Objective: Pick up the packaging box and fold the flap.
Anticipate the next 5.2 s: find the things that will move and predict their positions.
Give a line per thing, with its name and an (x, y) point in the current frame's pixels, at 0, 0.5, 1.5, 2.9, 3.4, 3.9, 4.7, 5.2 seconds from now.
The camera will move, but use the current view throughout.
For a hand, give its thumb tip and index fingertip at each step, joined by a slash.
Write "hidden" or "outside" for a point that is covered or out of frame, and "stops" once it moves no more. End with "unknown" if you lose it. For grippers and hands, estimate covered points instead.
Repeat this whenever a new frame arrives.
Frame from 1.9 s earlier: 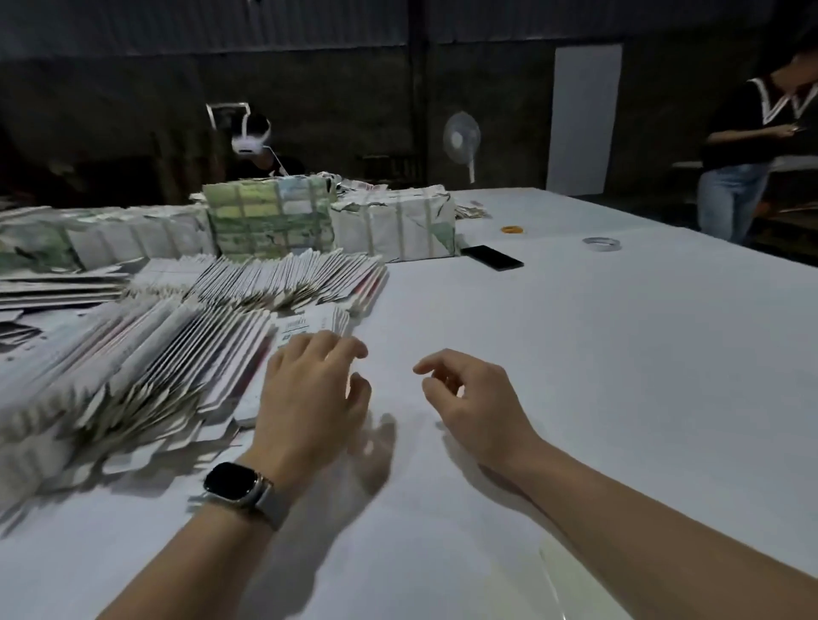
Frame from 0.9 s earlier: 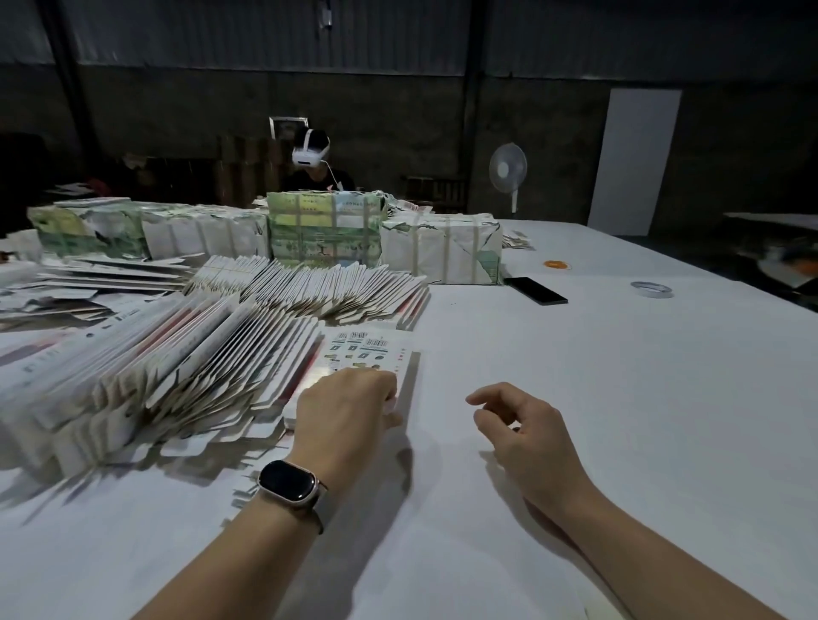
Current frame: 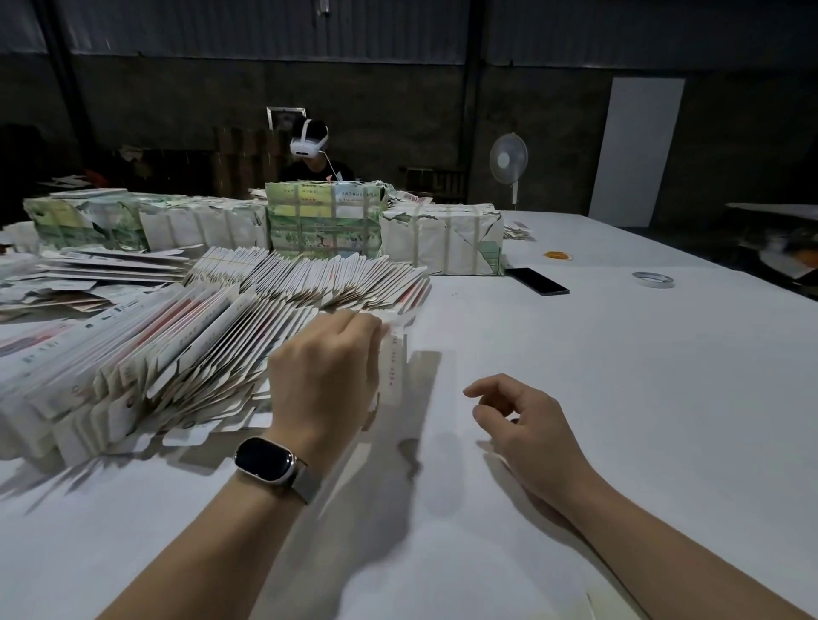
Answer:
white printed toothbrush box: (387, 367) (520, 350) (466, 377) (458, 376) (470, 370) (489, 474) (505, 484) (476, 493)
left hand: (374, 318)/(367, 337) (483, 381)/(477, 382) (510, 417)/(504, 379) (467, 369)/(442, 325) (488, 371)/(454, 317) (489, 405)/(443, 330) (497, 409)/(483, 360) (476, 387)/(485, 365)
right hand: (480, 409)/(464, 401) (527, 347)/(505, 352) (465, 411)/(491, 358) (469, 408)/(474, 342) (500, 388)/(503, 318) (479, 385)/(467, 348) (488, 380)/(483, 354) (486, 389)/(490, 373)

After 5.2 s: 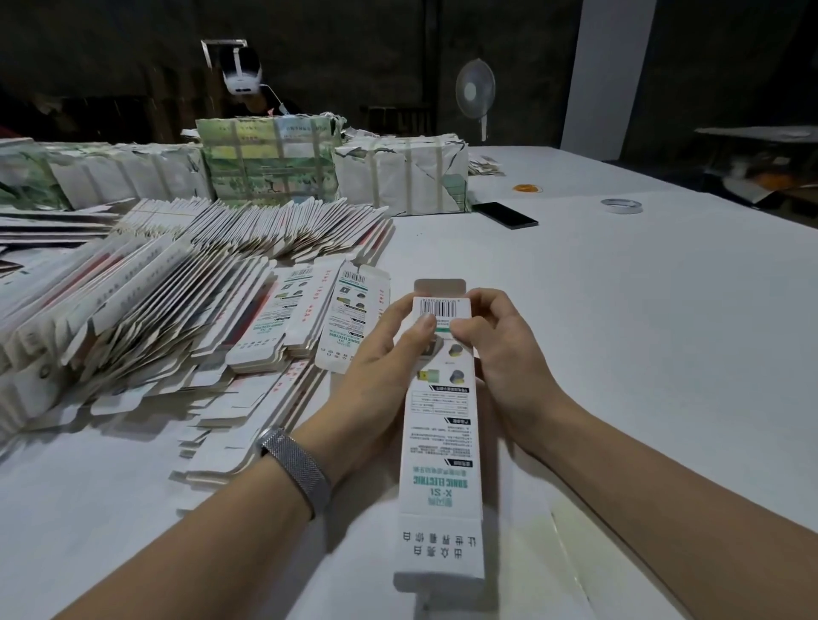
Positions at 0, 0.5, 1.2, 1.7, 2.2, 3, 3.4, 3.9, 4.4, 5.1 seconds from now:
white printed toothbrush box: (441, 428) (436, 431) (444, 447) (448, 449) (430, 443) (409, 433) (407, 433) (411, 436) (404, 424) (413, 398)
left hand: (434, 321)/(445, 298) (434, 323)/(425, 288) (439, 338)/(437, 304) (447, 340)/(448, 316) (447, 354)/(457, 306) (442, 351)/(458, 305) (442, 358)/(463, 309) (438, 347)/(447, 295) (411, 332)/(429, 291) (417, 322)/(448, 310)
right hand: (447, 323)/(450, 305) (447, 324)/(465, 305) (442, 334)/(433, 315) (448, 322)/(444, 322) (458, 320)/(454, 324) (461, 311)/(452, 324) (468, 308)/(460, 330) (470, 300)/(445, 322) (446, 309)/(465, 294) (470, 291)/(484, 294)

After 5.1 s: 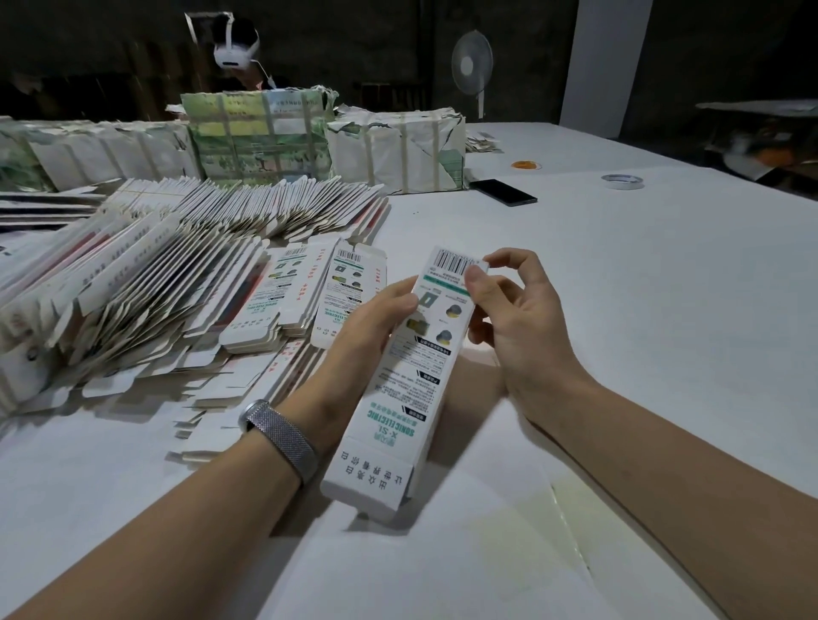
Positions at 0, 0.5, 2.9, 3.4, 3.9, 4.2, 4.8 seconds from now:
white printed toothbrush box: (412, 373) (432, 361) outside outside hidden hidden hidden
white printed toothbrush box: (348, 291) (348, 291) (348, 291) (348, 291) (366, 295) (385, 305) (412, 259)
left hand: (415, 298)/(447, 286) (425, 309)/(448, 306) unknown
right hand: (468, 265)/(483, 268) (482, 257)/(484, 257) outside (438, 297)/(433, 303) (441, 314)/(430, 317) (443, 315)/(432, 316) (460, 277)/(472, 255)

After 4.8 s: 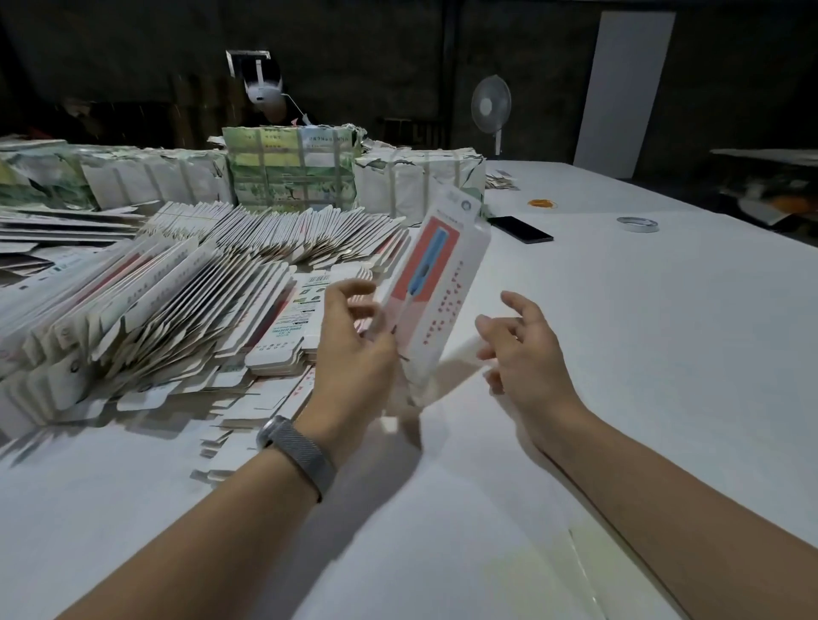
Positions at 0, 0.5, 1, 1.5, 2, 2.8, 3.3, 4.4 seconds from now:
white printed toothbrush box: (432, 291) (451, 334) (444, 327) (437, 334) (446, 345) (478, 352) (465, 407) (493, 414)
left hand: (389, 330)/(380, 288) (435, 351)/(423, 336) (451, 321)/(442, 303) (441, 309)/(480, 328) (434, 321)/(459, 319) (457, 337)/(481, 336) (431, 312)/(446, 333) (446, 333)/(441, 314)
right hand: (481, 314)/(493, 292) (470, 318)/(480, 286) (452, 327)/(474, 262) (432, 341)/(454, 280) (452, 339)/(445, 302) (495, 298)/(523, 233) (457, 344)/(458, 282) (477, 352)/(453, 294)

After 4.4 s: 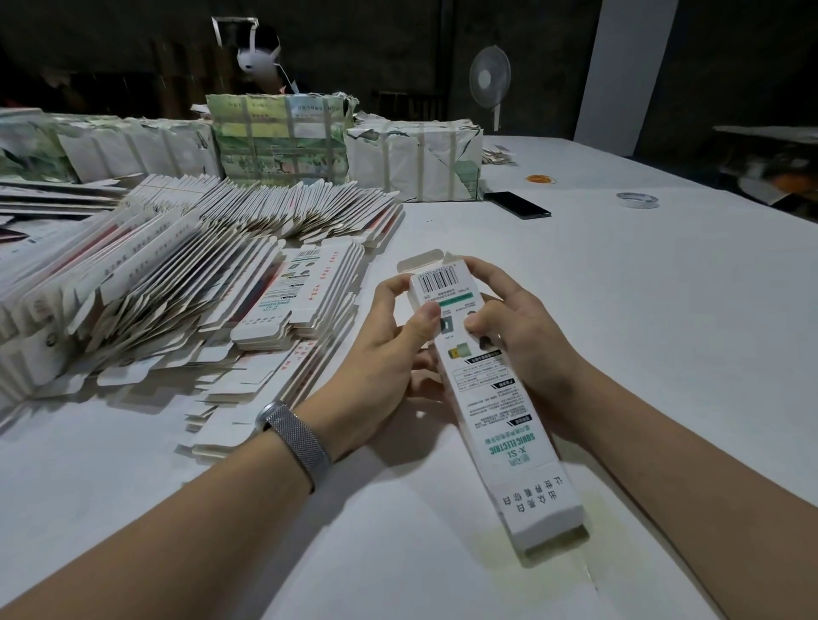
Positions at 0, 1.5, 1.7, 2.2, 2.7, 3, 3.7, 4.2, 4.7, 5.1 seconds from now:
white printed toothbrush box: (486, 390) (479, 410) (480, 409) (484, 416) (487, 429) (487, 432) (440, 418) stops
left hand: (437, 305)/(433, 286) (441, 305)/(445, 287) (442, 306)/(447, 287) (442, 307)/(445, 284) (453, 313)/(460, 302) (454, 315)/(466, 303) (450, 339)/(472, 285) (453, 344)/(475, 285) (454, 347)/(478, 289) (451, 346)/(472, 290)
right hand: (469, 325)/(445, 265) (464, 302)/(452, 284) (465, 301)/(456, 287) (459, 299)/(456, 298) (461, 292)/(479, 303) (464, 299)/(451, 298) (476, 299)/(477, 306) (471, 293)/(463, 297) (482, 290)/(470, 299) (485, 285)/(463, 299)

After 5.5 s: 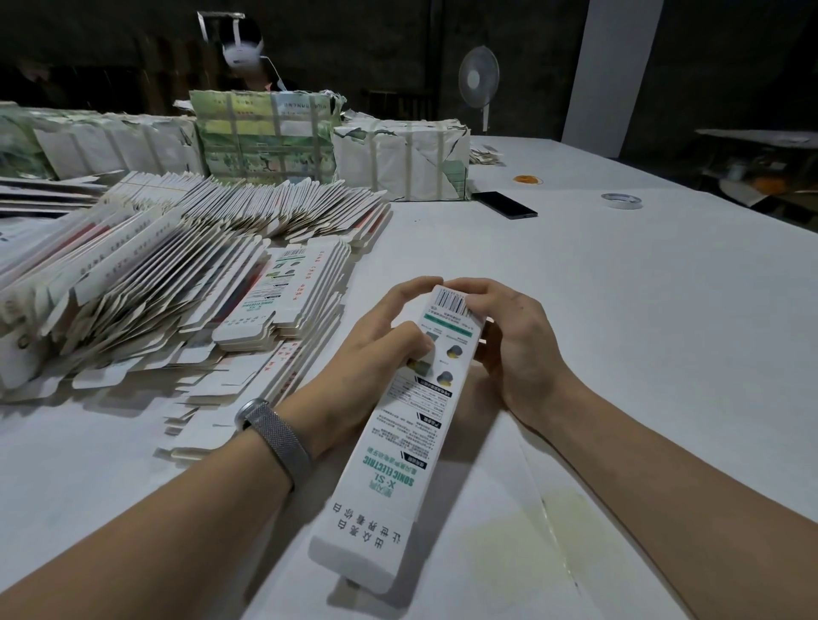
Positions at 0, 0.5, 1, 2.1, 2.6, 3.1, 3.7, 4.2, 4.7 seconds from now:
white printed toothbrush box: (409, 424) (409, 410) (412, 409) (645, 302) outside outside hidden hidden hidden
white printed toothbrush box: (280, 290) (280, 290) (280, 290) (280, 290) (280, 290) (280, 290) (280, 290) (316, 256) (450, 278)
left hand: (426, 345)/(450, 284) (415, 333)/(428, 274) (409, 333)/(425, 276) (406, 311)/(412, 276) unknown
right hand: (467, 303)/(439, 291) (452, 297)/(451, 290) (451, 292)/(452, 291) (580, 317)/(590, 270) outside (659, 307)/(654, 288) (437, 334)/(418, 329) (438, 332)/(419, 326) (459, 282)/(461, 263)

